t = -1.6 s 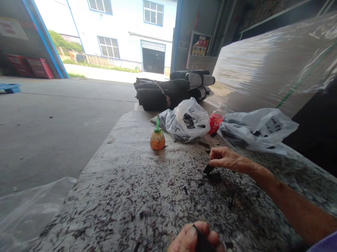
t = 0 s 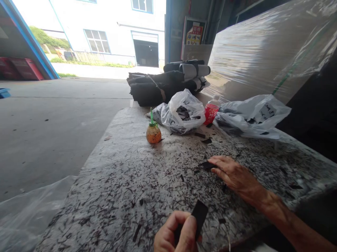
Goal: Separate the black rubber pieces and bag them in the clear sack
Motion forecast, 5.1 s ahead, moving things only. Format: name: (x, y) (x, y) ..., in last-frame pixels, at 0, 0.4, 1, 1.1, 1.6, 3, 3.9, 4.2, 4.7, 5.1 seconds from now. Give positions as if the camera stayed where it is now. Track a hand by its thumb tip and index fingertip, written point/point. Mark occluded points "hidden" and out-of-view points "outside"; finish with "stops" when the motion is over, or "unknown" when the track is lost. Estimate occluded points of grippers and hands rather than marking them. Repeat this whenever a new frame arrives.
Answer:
black rubber strip: hidden hidden (189, 212) (190, 215) outside outside outside outside outside outside
black rubber strip: (209, 166) (208, 164) (213, 198) (210, 210) outside outside outside outside outside outside
right hand: (214, 169)/(207, 163) (210, 165)/(205, 165) (209, 196)/(214, 192) (208, 212)/(213, 206) outside outside outside outside outside outside

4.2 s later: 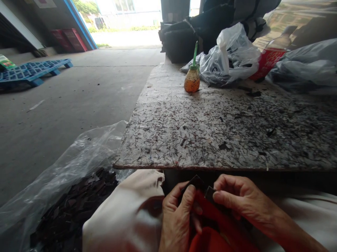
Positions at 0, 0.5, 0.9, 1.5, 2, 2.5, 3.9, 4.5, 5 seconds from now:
black rubber strip: (191, 188) (196, 195) (194, 198) (194, 198) (194, 198) (192, 196) (188, 207) (187, 206) (186, 210)
black rubber strip: (211, 195) (212, 199) (209, 202) (209, 202) (209, 201) (207, 195) (209, 207) (204, 210) (209, 194)
left hand: (195, 186)/(196, 186) (204, 196)/(204, 192) (204, 197)/(201, 199) (205, 197)/(203, 200) (205, 197)/(201, 198) (201, 195)/(200, 195) (201, 202)/(204, 210) (198, 199)/(202, 208) (195, 207)/(204, 205)
right hand: (209, 195)/(217, 198) (207, 192)/(210, 196) (202, 192)/(209, 199) (203, 190)/(207, 198) (205, 186)/(210, 200) (203, 185)/(208, 191) (216, 181)/(204, 194) (201, 194)/(208, 213) (212, 184)/(213, 204)

